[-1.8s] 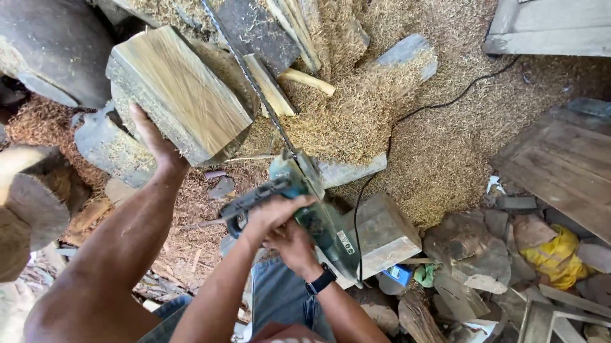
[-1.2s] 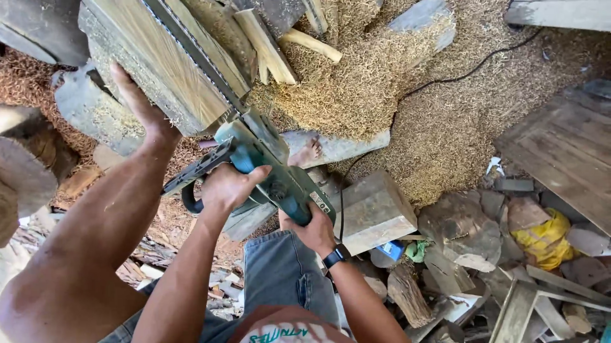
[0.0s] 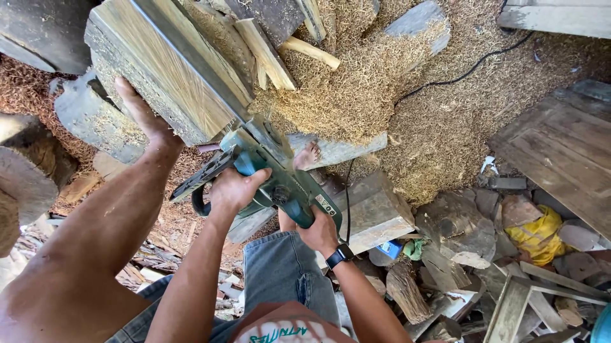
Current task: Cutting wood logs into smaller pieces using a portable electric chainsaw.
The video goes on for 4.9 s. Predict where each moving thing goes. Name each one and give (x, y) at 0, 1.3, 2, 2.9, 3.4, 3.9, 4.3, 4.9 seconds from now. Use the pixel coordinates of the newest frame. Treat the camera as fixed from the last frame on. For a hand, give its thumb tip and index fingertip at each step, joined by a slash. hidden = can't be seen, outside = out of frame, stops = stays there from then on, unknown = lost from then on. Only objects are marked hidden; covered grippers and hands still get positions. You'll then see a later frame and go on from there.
left hand: (269, 173)/(237, 167) (258, 175)/(241, 181) (252, 173)/(240, 174) (253, 169)/(245, 176) (265, 171)/(245, 172) (272, 169)/(251, 174) (265, 170)/(251, 173) (268, 165)/(251, 170)
right hand: (298, 221)/(306, 211) (291, 230)/(300, 216) (286, 236)/(299, 224) (285, 242)/(301, 231) (294, 224)/(303, 214) (299, 212)/(306, 204) (295, 223)/(305, 212) (295, 222)/(307, 215)

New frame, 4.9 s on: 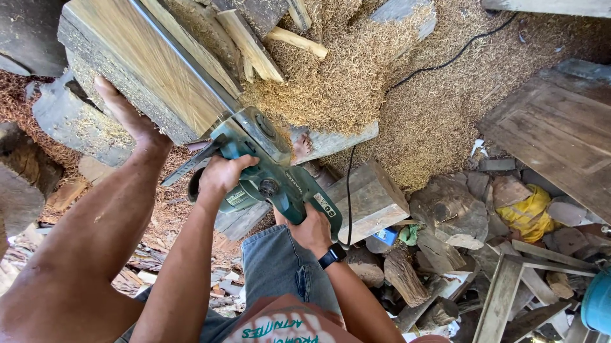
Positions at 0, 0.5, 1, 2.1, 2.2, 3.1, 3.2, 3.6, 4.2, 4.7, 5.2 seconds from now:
teal electric chainsaw: (260, 155) (260, 144) (261, 144) (345, 110) (339, 110) (299, 143) stops
partly squared log block: (145, 65) (145, 65) (145, 65) (145, 65) (126, 75) (180, 73) (178, 67) (150, 102) (156, 87) (203, 117) (161, 71)
left hand: (255, 162)/(238, 168) (261, 156)/(237, 157) (263, 154)/(241, 163) (221, 141)/(192, 130) (151, 128)/(98, 122) (143, 101)/(170, 87) (137, 97)/(168, 84) (23, 111)/(73, 105) (34, 75)/(66, 64) (143, 140)/(180, 135) (170, 104)/(134, 100)
right hand: (287, 218)/(298, 209) (290, 199)/(299, 188) (289, 194)/(299, 187) (343, 112)/(339, 124) (336, 113)/(335, 122) (191, 79)/(217, 29) (172, 77)/(206, 20) (137, 55)/(169, 48) (149, 35)/(168, 45) (221, 111)/(231, 96) (188, 75)/(202, 55)

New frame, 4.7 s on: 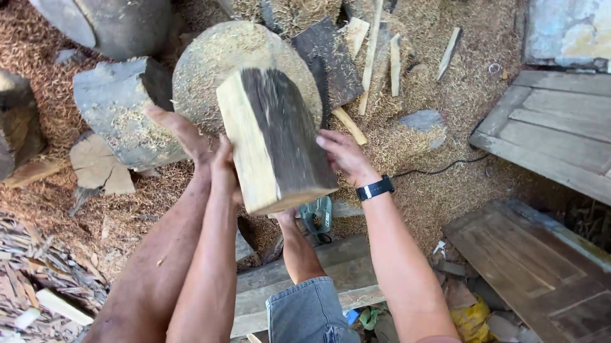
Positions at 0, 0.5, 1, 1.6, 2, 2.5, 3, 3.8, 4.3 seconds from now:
teal electric chainsaw: (317, 212) (317, 212) (317, 212) (317, 212) (317, 212) (307, 189) (353, 205) (336, 198) (332, 192)
partly squared log block: (275, 138) (265, 88) (272, 83) stops
left hand: (226, 139)/(241, 145) (276, 120)/(232, 101) (313, 192)/(303, 184) (324, 178)/(298, 165) (303, 183)/(281, 178) (280, 207)/(272, 195) (351, 212)/(326, 210) (350, 218)/(307, 200) (347, 214)/(308, 198)
right hand: (316, 142)/(315, 132) (306, 105)/(309, 92) (346, 189)/(333, 185) (370, 263)/(364, 258) (321, 280)/(316, 277) (323, 278)/(317, 276) (337, 271)/(362, 261) (340, 253)/(348, 244) (339, 253)/(345, 245)

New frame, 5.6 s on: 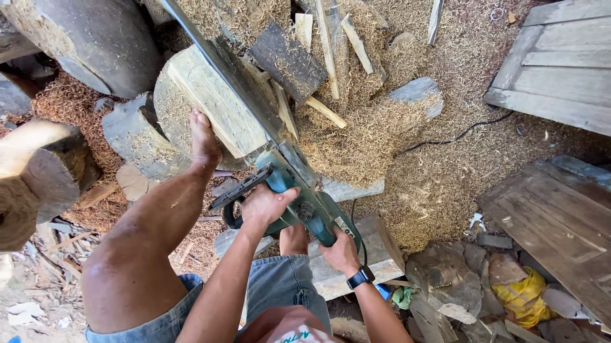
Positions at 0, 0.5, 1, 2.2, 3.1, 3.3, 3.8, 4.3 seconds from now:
left hand: (298, 192)/(272, 199) (296, 191)/(273, 197) (294, 189)/(274, 195) (289, 179)/(270, 186) (286, 175)/(273, 193) (286, 174)/(274, 192) (290, 172)/(278, 190) (288, 166)/(280, 181)
right hand: (321, 242)/(327, 234) (320, 244)/(326, 237) (321, 245)/(326, 239) (312, 252)/(326, 245) (301, 258)/(323, 241) (301, 260)/(321, 243) (303, 260)/(324, 242) (303, 255)/(329, 241)

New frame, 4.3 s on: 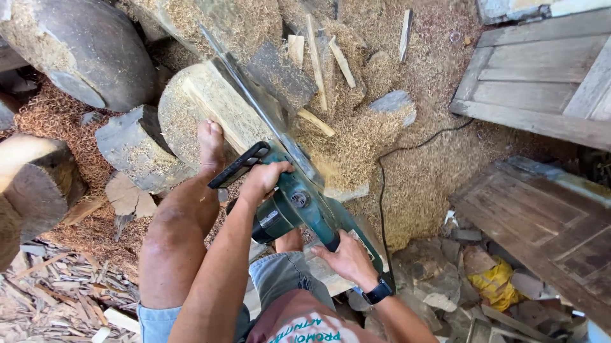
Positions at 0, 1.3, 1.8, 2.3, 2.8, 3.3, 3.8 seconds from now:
teal electric chainsaw: (294, 181) (289, 167) (289, 168) (290, 168) (289, 168) (293, 170) (295, 173)
right hand: (312, 252)/(333, 237) (317, 218)/(319, 208) (317, 220)/(319, 212) (317, 219)/(318, 212) (318, 219)/(319, 212) (320, 224)/(321, 215) (321, 232)/(323, 223)

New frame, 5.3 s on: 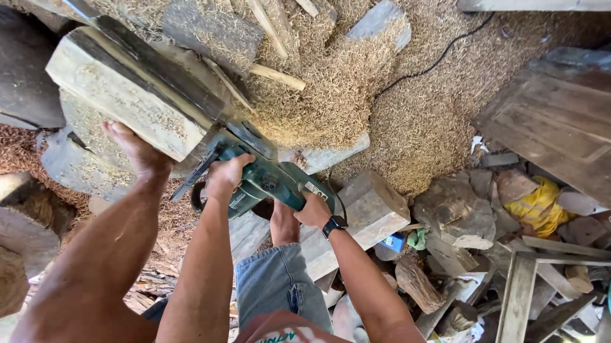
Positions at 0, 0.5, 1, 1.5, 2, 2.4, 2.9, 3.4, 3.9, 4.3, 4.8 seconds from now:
teal electric chainsaw: (250, 160) (255, 159) (255, 160) (254, 159) (256, 156) (258, 157) (257, 154) (275, 140) (310, 128) (294, 130) (294, 130)
left hand: (252, 157)/(242, 173) (258, 158)/(245, 174) (256, 153)/(247, 173) (255, 149)/(248, 167) (263, 157)/(247, 161) (263, 157)/(246, 164) (259, 153)/(239, 160) (287, 147)/(269, 153) (319, 140)/(299, 144) (178, 86)/(91, 91) (145, 129)/(85, 122)
right hand: (296, 212)/(298, 198) (298, 206)/(298, 197) (298, 211)/(300, 199) (296, 209)/(302, 197) (298, 203)/(300, 191) (296, 201)/(298, 190) (297, 201)/(301, 188) (317, 186)/(329, 167) (340, 271)/(349, 263) (314, 220)/(320, 212) (323, 222)/(328, 214)

